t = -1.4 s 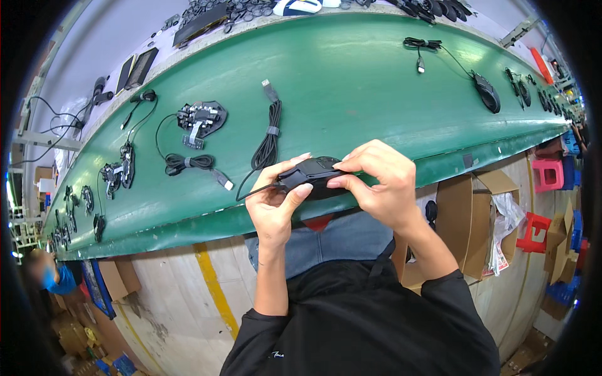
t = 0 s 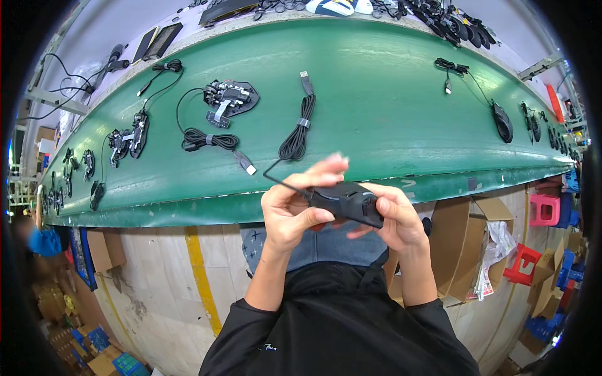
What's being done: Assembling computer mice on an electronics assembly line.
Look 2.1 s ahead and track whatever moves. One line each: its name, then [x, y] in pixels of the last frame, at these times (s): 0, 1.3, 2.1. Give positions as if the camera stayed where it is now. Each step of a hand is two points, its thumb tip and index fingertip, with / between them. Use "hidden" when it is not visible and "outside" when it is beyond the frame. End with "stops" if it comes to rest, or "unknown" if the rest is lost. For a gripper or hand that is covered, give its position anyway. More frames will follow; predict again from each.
black wired computer mouse: [346, 203] [339, 217] [332, 222]
left hand: [330, 220]/[325, 173] [342, 238]/[339, 202] [329, 236]/[326, 207]
right hand: [380, 219]/[351, 181] [347, 240]/[360, 199] [338, 235]/[349, 201]

